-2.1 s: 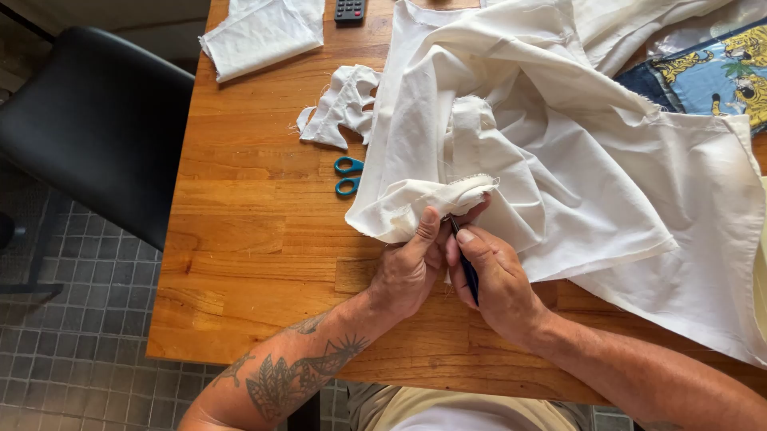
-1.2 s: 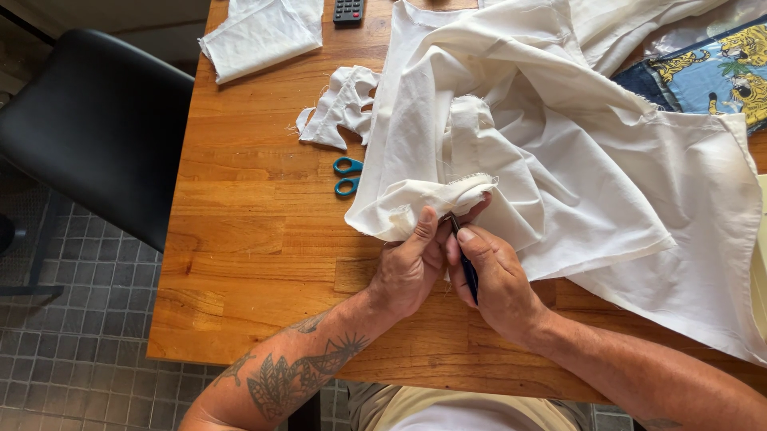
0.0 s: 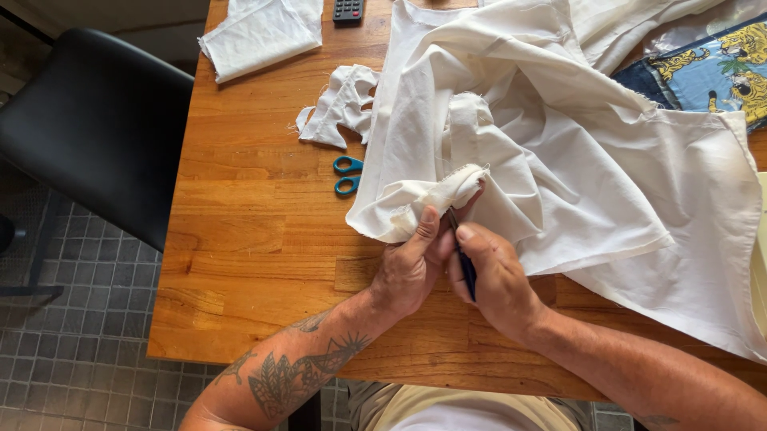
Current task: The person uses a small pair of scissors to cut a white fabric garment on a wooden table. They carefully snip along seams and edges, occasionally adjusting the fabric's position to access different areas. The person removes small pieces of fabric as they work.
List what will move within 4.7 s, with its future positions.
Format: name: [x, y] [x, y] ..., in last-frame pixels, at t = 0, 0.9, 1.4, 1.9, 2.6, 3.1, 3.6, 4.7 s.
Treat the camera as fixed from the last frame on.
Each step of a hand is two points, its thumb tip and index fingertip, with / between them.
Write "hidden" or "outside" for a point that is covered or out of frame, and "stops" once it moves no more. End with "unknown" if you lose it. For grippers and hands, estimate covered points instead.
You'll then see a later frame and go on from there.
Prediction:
white fabric garment: [525, 153] [524, 157] [523, 168] [518, 181] [544, 186] [540, 181] [532, 183] [532, 182]
small dark blue thread snips: [463, 251] [514, 211] [523, 199] [498, 251] [542, 294] [541, 294] [518, 338] [478, 329]
left hand: [437, 203]/[465, 181] [456, 211]/[461, 245] [469, 240]/[462, 265] [439, 261]/[461, 269] [472, 292]/[478, 282] [456, 288]/[481, 279] [436, 292]/[455, 273] [433, 289]/[485, 269]
right hand: [466, 228]/[440, 256] [480, 199]/[492, 193] [485, 207]/[495, 218] [461, 254]/[478, 239] [491, 281]/[500, 286] [505, 278]/[503, 289] [498, 346]/[488, 358] [480, 317]/[471, 347]

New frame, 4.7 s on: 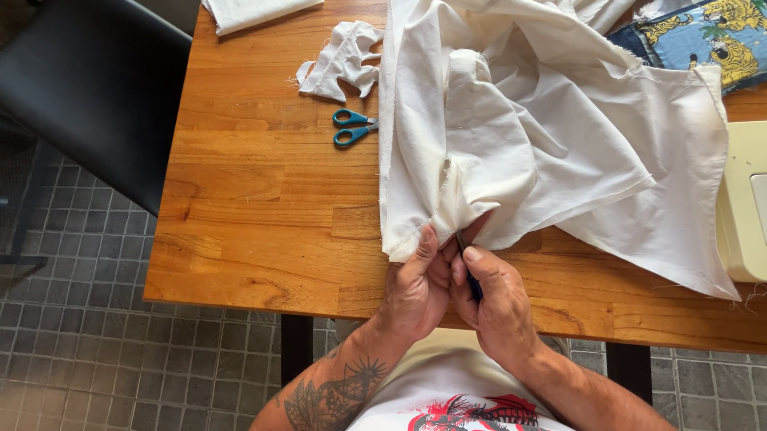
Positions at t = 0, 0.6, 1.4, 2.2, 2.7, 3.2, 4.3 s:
small dark blue thread snips: [469, 266] [468, 266] [469, 263] [498, 270] [478, 194] [491, 215] [464, 255]
left hand: [428, 225]/[477, 211] [432, 231]/[478, 216] [421, 233]/[462, 231] [414, 226]/[470, 216] [459, 240]/[481, 221] [453, 208]/[473, 233] [435, 221]/[462, 206]
right hand: [472, 254]/[462, 284] [476, 255]/[458, 286] [477, 253]/[462, 284] [468, 257]/[478, 258] [456, 201]/[463, 211] [468, 214]/[465, 227] [472, 240]/[456, 276]

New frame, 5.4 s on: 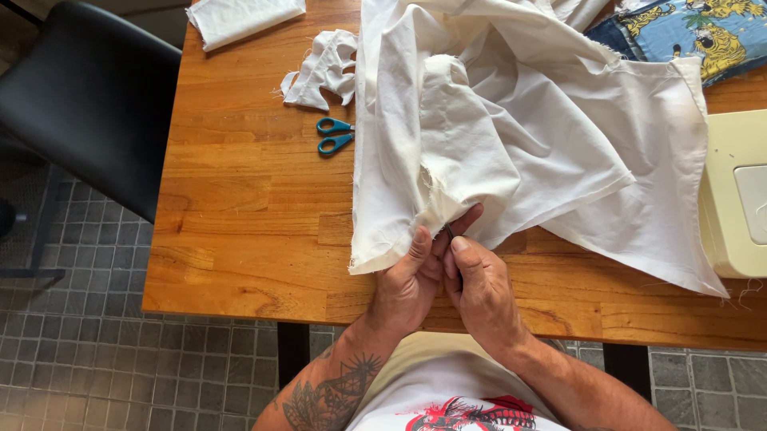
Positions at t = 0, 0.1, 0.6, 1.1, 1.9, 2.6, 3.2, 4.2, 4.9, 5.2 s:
small dark blue thread snips: [455, 257] [455, 257] [454, 258] [455, 256] [457, 253] [454, 254] [467, 221] [478, 219] [439, 244] [441, 246]
left hand: [425, 229]/[456, 195] [422, 229]/[459, 201] [422, 229]/[460, 201] [420, 232]/[463, 206] [423, 233]/[470, 208] [415, 236]/[465, 207] [391, 228]/[429, 212] [418, 206]/[438, 207] [410, 207]/[441, 195] [413, 209]/[444, 196]
right hand: [460, 241]/[459, 279] [459, 242]/[460, 277] [458, 243]/[457, 278] [461, 241]/[456, 274] [460, 244]/[463, 281] [458, 242]/[460, 279] [424, 214]/[431, 200] [457, 196]/[459, 210] [442, 225]/[433, 260] [446, 225]/[438, 260]

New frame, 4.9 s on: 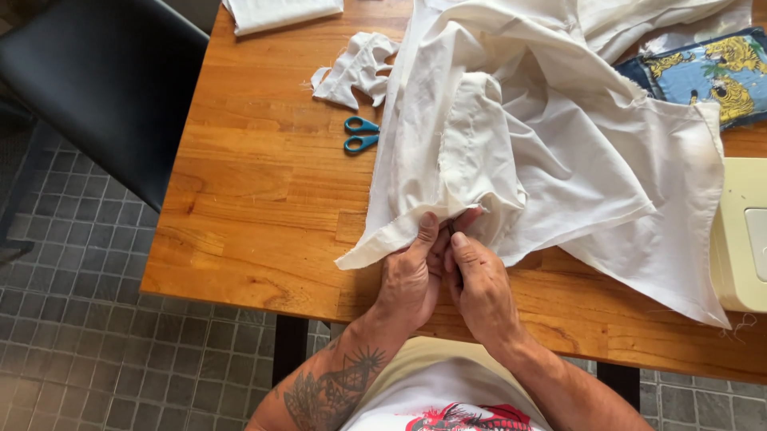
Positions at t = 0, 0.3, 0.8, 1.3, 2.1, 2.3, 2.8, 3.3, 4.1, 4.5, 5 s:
white fabric garment: [530, 144] [531, 144] [532, 145] [534, 146] [530, 148] [518, 145] [513, 140] [514, 144] [527, 145] stops
small dark blue thread snips: [455, 253] [457, 255] [455, 254] [457, 255] [485, 222] [484, 225] [496, 222] [501, 237] [446, 248] stops
left hand: [435, 213]/[465, 205] [438, 215]/[468, 206] [436, 215]/[468, 207] [436, 216]/[468, 204] [425, 211]/[447, 201] [432, 215]/[449, 206] [449, 212]/[470, 242] [436, 210]/[456, 212] [428, 218]/[456, 213] [434, 216]/[461, 214] [434, 215]/[462, 218]
right hand: [461, 234]/[447, 268] [464, 235]/[452, 268] [459, 237]/[451, 272] [461, 237]/[451, 273] [452, 220]/[466, 197] [458, 209]/[460, 214] [470, 217]/[474, 226] [497, 219]/[487, 238] [452, 232]/[442, 266] stops

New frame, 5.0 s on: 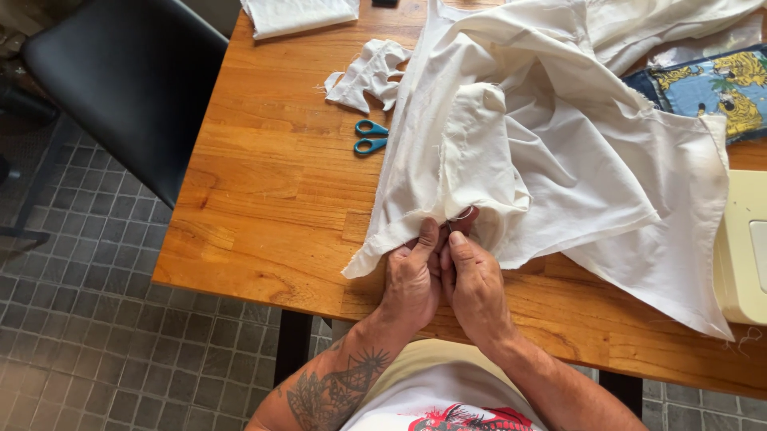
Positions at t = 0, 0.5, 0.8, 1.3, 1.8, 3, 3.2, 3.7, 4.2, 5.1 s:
small dark blue thread snips: [452, 250] [451, 251] [454, 250] [453, 250] [452, 252] [453, 251] [453, 250] [452, 252] [452, 252] [485, 228]
left hand: [439, 216]/[466, 220] [436, 212]/[462, 220] [436, 209]/[462, 220] [436, 203]/[462, 217] [433, 199]/[458, 217] [428, 209]/[450, 219] [427, 209]/[453, 210] [423, 215]/[448, 211] [421, 219]/[450, 209] [453, 218]/[465, 244]
right hand: [458, 232]/[442, 267] [457, 236]/[441, 270] [462, 233]/[446, 267] [459, 232]/[444, 267] [458, 234]/[445, 269] [459, 231]/[445, 267] [459, 231]/[444, 268] [456, 234]/[444, 268] [456, 233]/[444, 271] [465, 216]/[461, 225]

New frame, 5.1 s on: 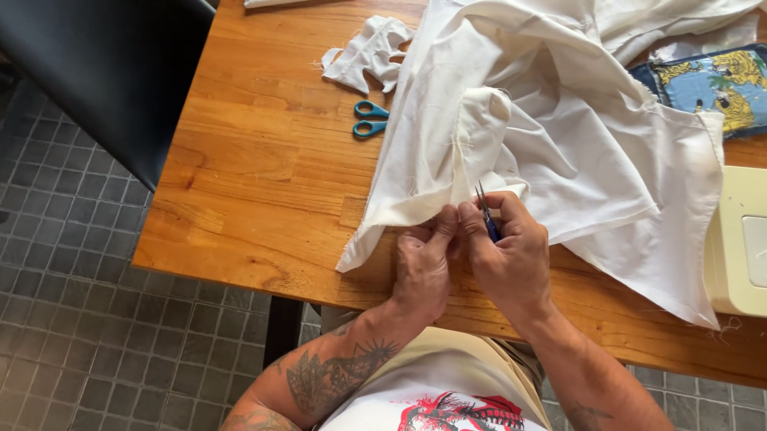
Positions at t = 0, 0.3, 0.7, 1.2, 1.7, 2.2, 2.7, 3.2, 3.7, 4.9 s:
small dark blue thread snips: [488, 217] [488, 226] [512, 233] [455, 243] [458, 244] [460, 244] [457, 245] [457, 243] [493, 245] [516, 224]
left hand: [454, 206]/[465, 233] [454, 200]/[466, 237] [447, 197]/[458, 205] [447, 202]/[472, 219] [456, 194]/[471, 228] [447, 196]/[478, 214] [438, 199]/[471, 211] [426, 207]/[456, 212] [419, 212]/[456, 194] [443, 178]/[466, 202]
right hand: [468, 204]/[463, 213] [468, 214]/[465, 226] [502, 228]/[496, 242] [459, 226]/[444, 255] [460, 223]/[448, 254] [461, 222]/[449, 256] [458, 224]/[449, 258] [457, 222]/[451, 257] [463, 231]/[470, 238] [508, 197]/[504, 214]

